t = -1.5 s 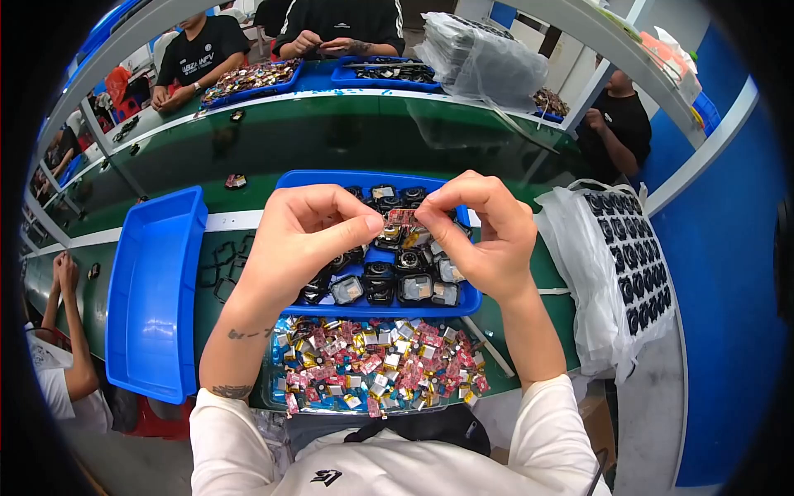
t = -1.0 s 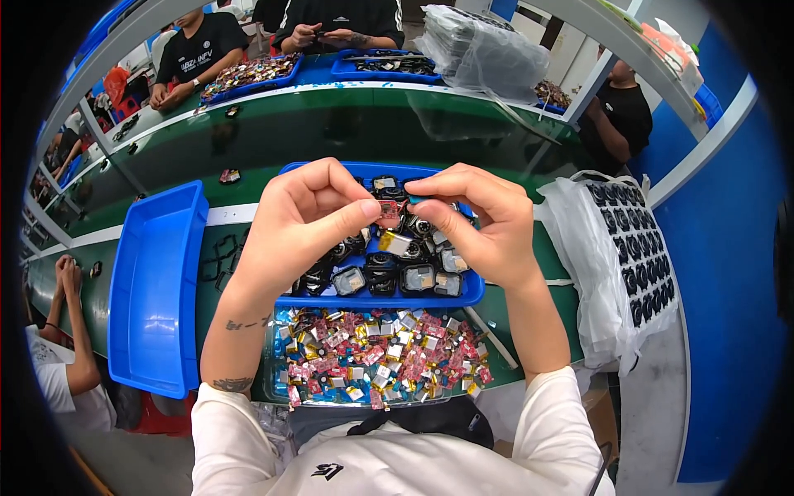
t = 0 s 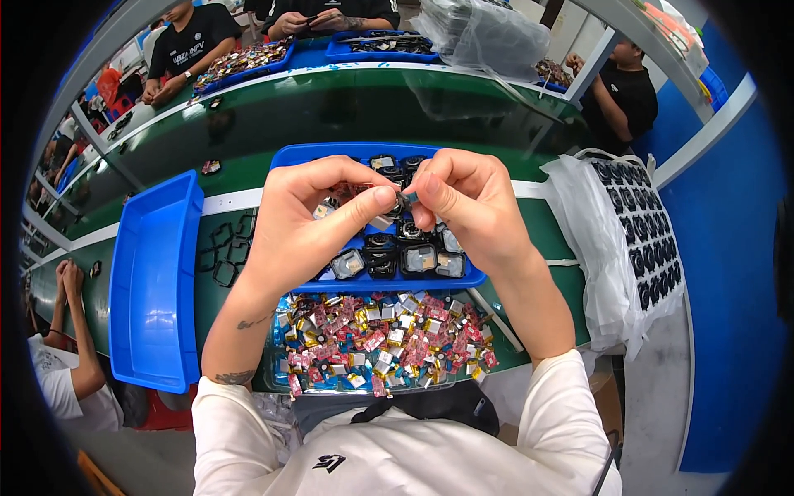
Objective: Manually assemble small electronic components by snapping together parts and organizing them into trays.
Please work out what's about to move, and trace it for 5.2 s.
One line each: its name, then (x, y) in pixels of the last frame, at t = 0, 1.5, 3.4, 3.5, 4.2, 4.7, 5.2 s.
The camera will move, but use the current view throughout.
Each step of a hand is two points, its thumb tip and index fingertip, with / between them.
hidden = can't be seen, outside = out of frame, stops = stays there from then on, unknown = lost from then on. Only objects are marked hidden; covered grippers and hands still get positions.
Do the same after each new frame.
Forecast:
red circuit board with battery: (351, 198) (331, 193) (383, 166) (382, 163) (267, 156) (263, 162) (263, 162)
black plastic watch casing: hidden (376, 183) (392, 161) (393, 157) (270, 153) (263, 165) (263, 165)
left hand: (389, 194)/(387, 190) (366, 184)/(363, 185) (381, 171)/(375, 165) (382, 170)/(376, 164) (267, 147)/(261, 157) (278, 124)/(275, 131) (381, 207)/(380, 196)
right hand: (422, 179)/(419, 201) (384, 190)/(375, 164) (405, 166)/(401, 149) (404, 165)/(400, 148) (395, 245)/(381, 239) (366, 294)/(364, 288) (400, 250)/(396, 243)

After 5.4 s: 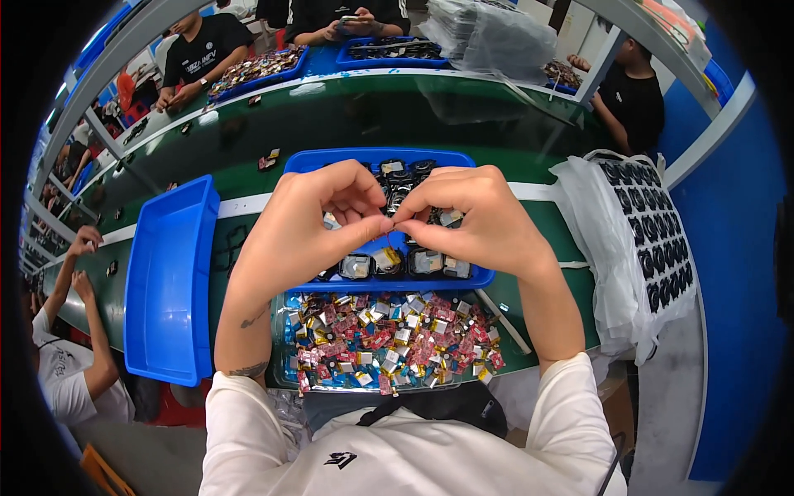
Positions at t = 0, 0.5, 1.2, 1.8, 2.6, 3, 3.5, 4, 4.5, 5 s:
red circuit board with battery: (388, 236) (385, 183) (365, 193) (369, 205) (350, 193) (330, 180) (355, 196) (358, 192) (391, 173) (409, 175)
black plastic watch casing: hidden hidden hidden hidden hidden (447, 209) (401, 190) (401, 192) (410, 173) (426, 163)
left hand: (384, 223)/(378, 207) (373, 190)/(384, 171) (380, 195)/(379, 180) (395, 199)/(392, 197) (362, 178)/(359, 181) (369, 178)/(368, 180) (389, 192)/(379, 200) (381, 189)/(375, 192) (395, 180)/(392, 170) (400, 189)/(398, 186)
right hand: (412, 229)/(408, 220) (416, 184)/(429, 163) (413, 178)/(411, 168) (426, 179)/(418, 185) (413, 275)/(381, 253) (457, 202)/(453, 189) (402, 200)/(393, 176) (398, 194)/(390, 173) (426, 160)/(414, 145) (428, 159)/(428, 141)

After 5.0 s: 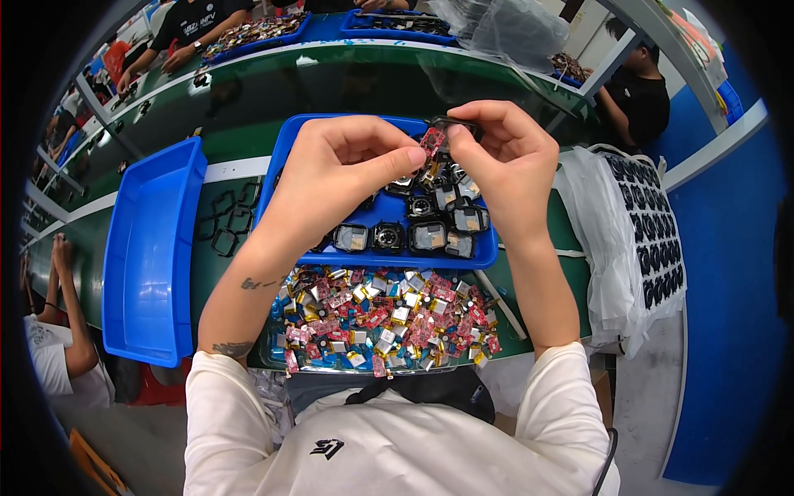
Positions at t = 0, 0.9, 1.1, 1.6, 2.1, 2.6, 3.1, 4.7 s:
red circuit board with battery: (432, 141) (351, 86) (306, 103) hidden hidden hidden (248, 116) (248, 116)
black plastic watch casing: (452, 131) (359, 88) (309, 104) hidden hidden hidden (248, 118) (248, 118)
red circuit board with battery: hidden hidden hidden hidden (360, 283) (448, 147) (431, 144) (401, 159)
left hand: (420, 156)/(416, 153) (337, 89)/(335, 91) (299, 99)/(286, 100) (339, 129)/(329, 154) (363, 290)/(360, 278) (434, 139)/(430, 151) (408, 141)/(412, 137) (414, 160)/(411, 149)
right hand: (451, 128)/(453, 109) (474, 109)/(477, 90) (480, 107)/(479, 90) (424, 191)/(419, 188) (412, 205)/(409, 197) (444, 163)/(440, 131) (438, 163)/(440, 102) (444, 145)/(434, 130)

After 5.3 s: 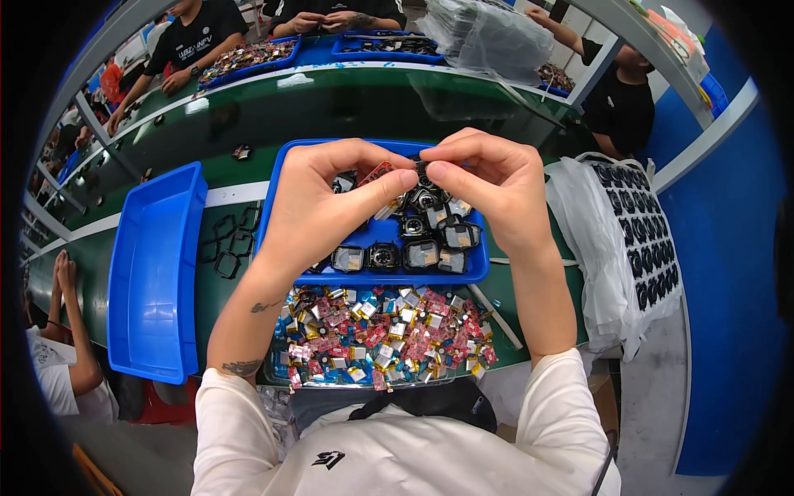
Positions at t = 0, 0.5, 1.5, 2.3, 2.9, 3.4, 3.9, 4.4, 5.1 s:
red circuit board with battery: (377, 176) (369, 189) (362, 169) (368, 176) (362, 177) (409, 160) (407, 163) (332, 106) hidden
black plastic watch casing: hidden hidden (439, 213) (410, 174) (406, 180) (424, 160) (415, 161) (341, 104) hidden
left hand: (410, 178)/(406, 168) (407, 191)/(400, 189) (398, 173)/(394, 177) (393, 175)/(389, 173) (390, 172)/(389, 171) (404, 172)/(399, 171) (399, 171)/(393, 173) (329, 111)/(317, 119) (315, 122)/(309, 125)
right hand: (434, 170)/(427, 154) (442, 170)/(431, 153) (446, 208)/(456, 196) (408, 188)/(396, 158) (409, 178)/(395, 158) (436, 150)/(428, 135) (429, 162)/(420, 143) (444, 152)/(444, 117) (463, 149)/(442, 144)

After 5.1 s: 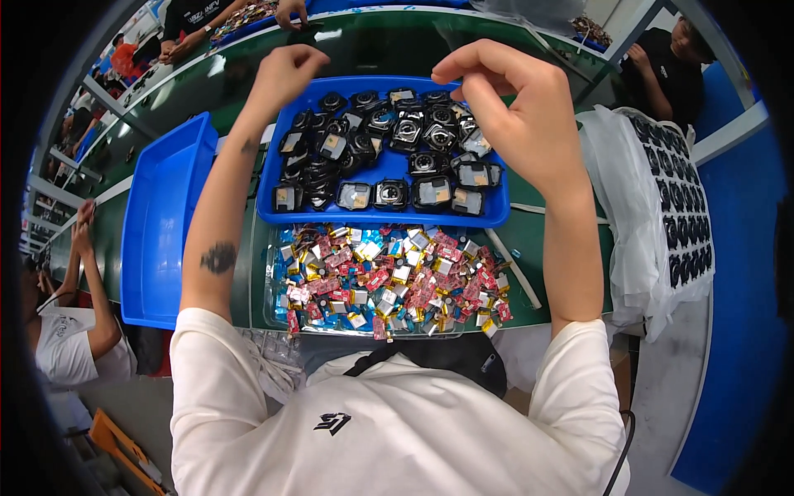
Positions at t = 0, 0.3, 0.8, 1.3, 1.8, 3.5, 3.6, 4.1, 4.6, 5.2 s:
red circuit board with battery: hidden (334, 246) (364, 188) (409, 124) (404, 121) (360, 124) (359, 119) (357, 109) (357, 122) (334, 100)
red circuit board with battery: hidden hidden (379, 214) (424, 168) (426, 165) (419, 175) stops
left hand: (322, 61)/(318, 65) (339, 251)/(333, 232) (365, 167)/(360, 162) (390, 126)/(387, 100) (388, 132)/(375, 111) (377, 126)/(376, 123) (376, 121)/(375, 124) (384, 109)/(385, 114) (386, 125)/(393, 129) (368, 103)/(369, 104)
right hand: (472, 72)/(448, 68) (457, 87)/(437, 84) (391, 174)/(388, 144) (420, 131)/(419, 107) (421, 121)/(412, 100) (403, 115)/(402, 102) (405, 116)/(401, 104) (405, 107)/(421, 87) (413, 113)/(441, 92) (443, 153)/(452, 130)

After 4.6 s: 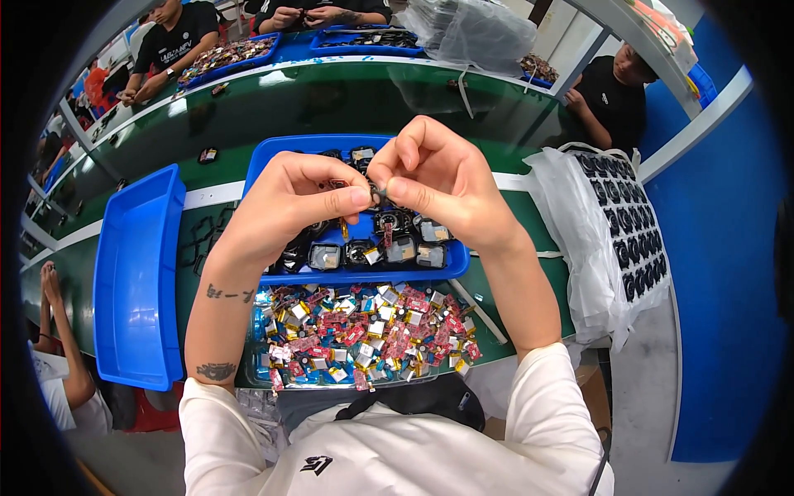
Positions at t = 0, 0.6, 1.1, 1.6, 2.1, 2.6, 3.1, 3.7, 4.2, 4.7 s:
red circuit board with battery: (337, 192) (315, 169) (305, 159) (317, 169) (323, 172) (350, 170) (362, 163) (381, 162) (384, 164) (377, 155)
black plastic watch casing: hidden (403, 195) (389, 166) (370, 164) (372, 165) (381, 160) (385, 154) (399, 155) (402, 159) (383, 152)
left hand: (364, 194)/(368, 196) (347, 174)/(347, 173) (342, 160)/(342, 157) (352, 162)/(352, 163) (355, 160)/(358, 161) (369, 169)/(368, 155) (359, 171)/(356, 161) (369, 177)/(365, 170) (370, 172)/(366, 169) (372, 166)/(368, 154)
right hand: (390, 186)/(413, 163) (405, 207)/(413, 185) (376, 166)/(381, 158) (374, 165)/(372, 134) (376, 157)/(378, 141) (391, 144)/(390, 132) (387, 151)/(386, 132) (397, 156)/(398, 135) (396, 156)/(404, 146) (389, 154)/(401, 146)

